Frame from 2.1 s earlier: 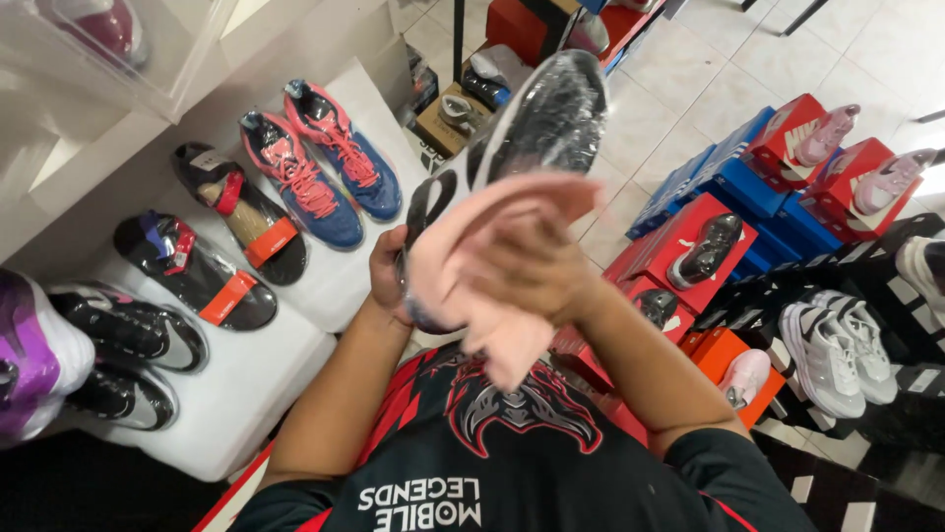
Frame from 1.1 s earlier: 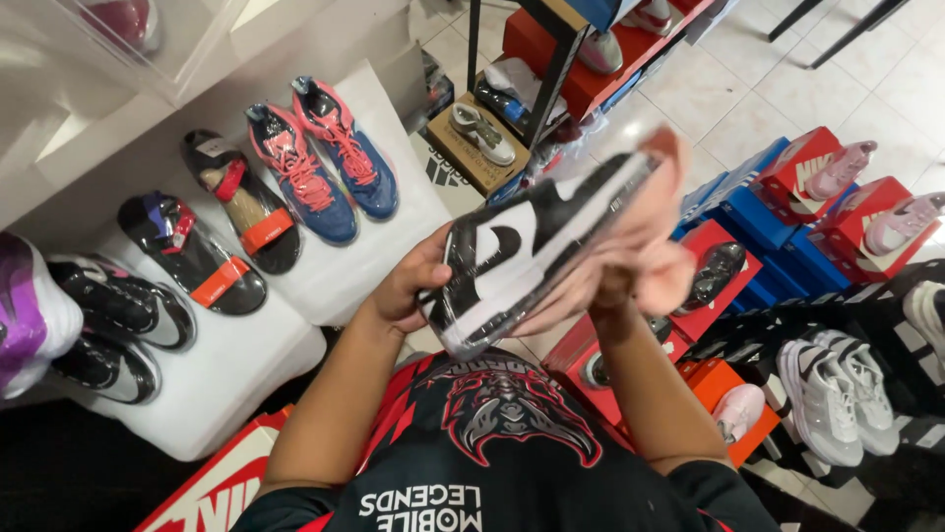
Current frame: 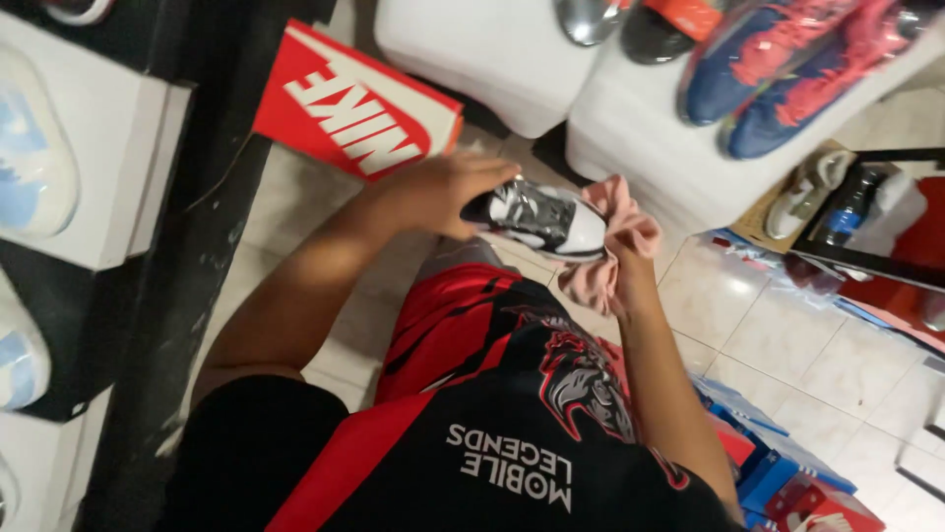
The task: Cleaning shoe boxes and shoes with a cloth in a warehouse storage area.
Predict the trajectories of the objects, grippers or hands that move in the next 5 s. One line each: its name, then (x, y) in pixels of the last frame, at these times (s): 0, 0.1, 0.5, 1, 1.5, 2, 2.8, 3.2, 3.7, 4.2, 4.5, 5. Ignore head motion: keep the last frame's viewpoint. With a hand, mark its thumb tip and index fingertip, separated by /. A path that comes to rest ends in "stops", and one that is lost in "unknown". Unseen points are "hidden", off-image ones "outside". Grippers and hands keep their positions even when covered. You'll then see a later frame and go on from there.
pink cloth: (613, 239) (580, 222) (426, 147) (459, 178) (416, 185) (415, 196) (413, 185) (408, 180) (518, 173) (670, 397) (767, 494) (623, 471)
black and white Nike sneaker: (537, 219) (507, 201) (384, 133) (383, 128) (372, 114) (371, 123) (369, 109) (369, 110) (327, 106) stops
left hand: (466, 236)/(515, 171) (436, 211)/(479, 153) (330, 123)/(366, 94) (308, 109)/(352, 78) (320, 84)/(358, 72) (330, 78)/(363, 70) (338, 67)/(311, 27) (340, 69)/(310, 30) (452, 133)/(463, 98) (637, 308)/(656, 299) (759, 492)/(811, 485) (658, 491)/(653, 515)
right hand: (595, 239)/(604, 204) (560, 218)/(569, 209) (419, 143)/(410, 127) (457, 163)/(444, 168) (410, 180)/(398, 159) (410, 192)/(400, 166) (398, 184)/(403, 145) (389, 184)/(398, 144) (503, 163)/(507, 143) (761, 529)/(711, 418) outside (615, 441)/(606, 474)

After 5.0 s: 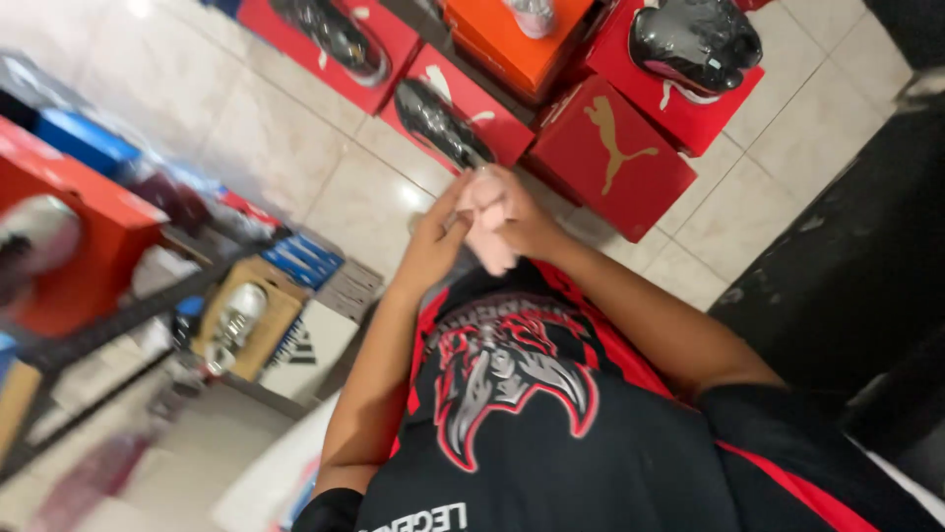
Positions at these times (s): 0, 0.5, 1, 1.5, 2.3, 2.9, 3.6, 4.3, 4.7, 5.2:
pink cloth: (489, 219) (523, 222) (502, 177) (511, 153) (538, 81) (486, 200) (484, 195) (669, 197) (714, 180) (640, 125)
black plastic-wrapped shoe: (440, 126) (440, 126) (450, 130) (454, 105) outside stops
red shoe box with white Puma logo: (458, 112) (458, 112) (458, 112) (458, 112) (458, 112) (455, 129) (454, 130) (630, 130) (644, 147) (635, 151)
left hand: (463, 220)/(469, 174) (431, 143)/(424, 125) (433, 105)/(413, 77) (426, 71)/(422, 58) (450, 11)/outside (426, 112)/(407, 63) (426, 100)/(397, 75) (573, 105)/(562, 61) (615, 112)/(601, 76) (598, 87)/(594, 71)
right hand: (483, 233)/(493, 169) (528, 214)/(528, 213) (503, 167)/(504, 173) (506, 139)/(506, 145) (536, 76)/(557, 63) (489, 191)/(500, 182) (483, 186)/(488, 178) (673, 189)/(661, 214) (691, 177)/(720, 170) (619, 127)/(628, 109)

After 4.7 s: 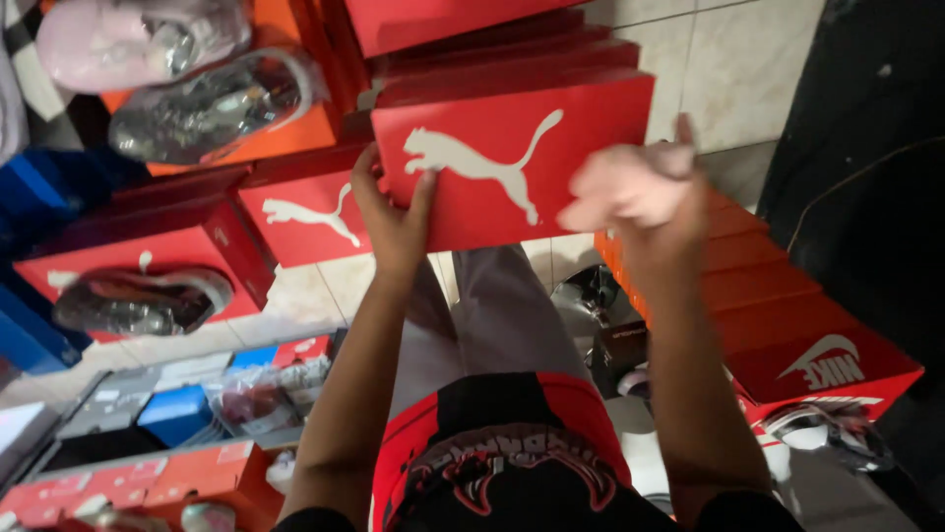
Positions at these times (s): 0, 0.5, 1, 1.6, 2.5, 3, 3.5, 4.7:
pink cloth: (628, 185) (470, 180) (476, 192) (520, 94) (401, 117) (544, 92) (573, 98) (589, 121)
left hand: (431, 174)/(374, 147) (383, 167)/(366, 133) (393, 174)/(367, 139) (393, 163)/(362, 131) (390, 168)/(371, 136) (394, 158)/(364, 125) (394, 161)/(360, 128) (322, 207)/(332, 152)
right hand: (591, 205)/(627, 162) (444, 216)/(433, 188) (441, 204)/(421, 169) (488, 115)/(482, 66) (405, 160)/(377, 96) (498, 121)/(492, 74) (558, 133)/(539, 82) (571, 130)/(581, 86)

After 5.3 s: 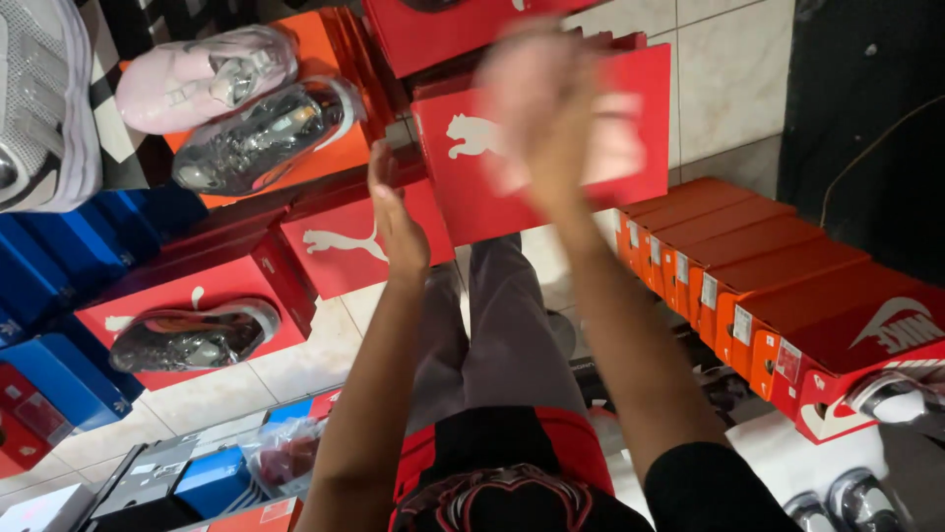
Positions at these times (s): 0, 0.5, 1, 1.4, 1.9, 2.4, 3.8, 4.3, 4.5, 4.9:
pink cloth: (554, 111) (555, 121) (527, 129) (531, 122) (580, 120) (624, 84) (635, 197) (578, 193) (627, 184) (484, 287)
left hand: (376, 190)/(377, 148) (410, 181)/(398, 150) (422, 170)/(403, 136) (423, 173)/(413, 146) (448, 175)/(401, 145) (452, 164)/(407, 135) (457, 159)/(413, 129) (449, 160)/(407, 127) (455, 163)/(413, 134) (445, 169)/(403, 137)
right hand: (543, 112)/(562, 71) (525, 129)/(549, 90) (520, 150)/(525, 134) (498, 127)/(516, 91) (547, 131)/(564, 99) (619, 94)/(639, 63) (578, 225)/(630, 179) (554, 205)/(559, 191) (628, 173)/(625, 168) (464, 290)/(454, 245)

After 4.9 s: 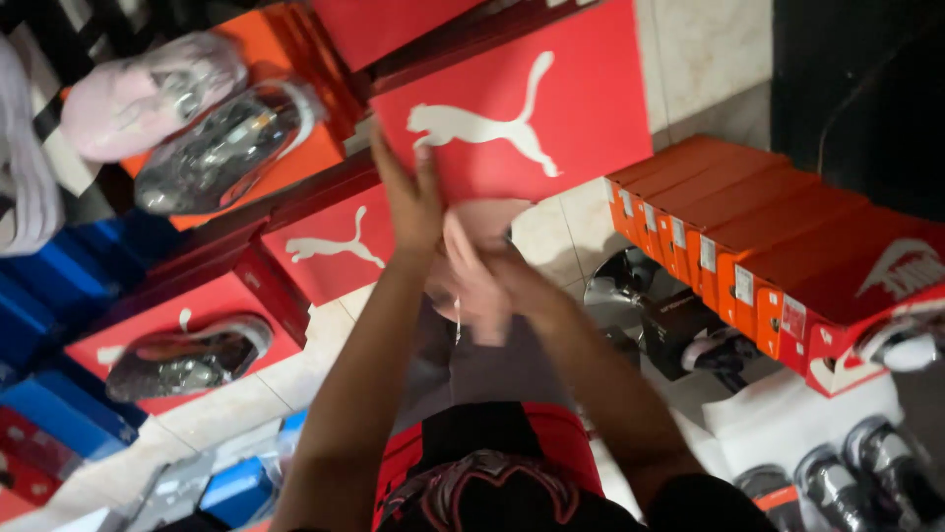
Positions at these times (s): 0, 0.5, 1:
pink cloth: (475, 269) (458, 208) (349, 88)
red shoe box with white Puma logo: (509, 115) (528, 110) (528, 110)
left hand: (418, 149)/(370, 119) (446, 250)/(428, 202) (350, 89)/(317, 31)
right hand: (455, 274)/(439, 228) (491, 210)/(467, 231) (516, 115)/(549, 33)

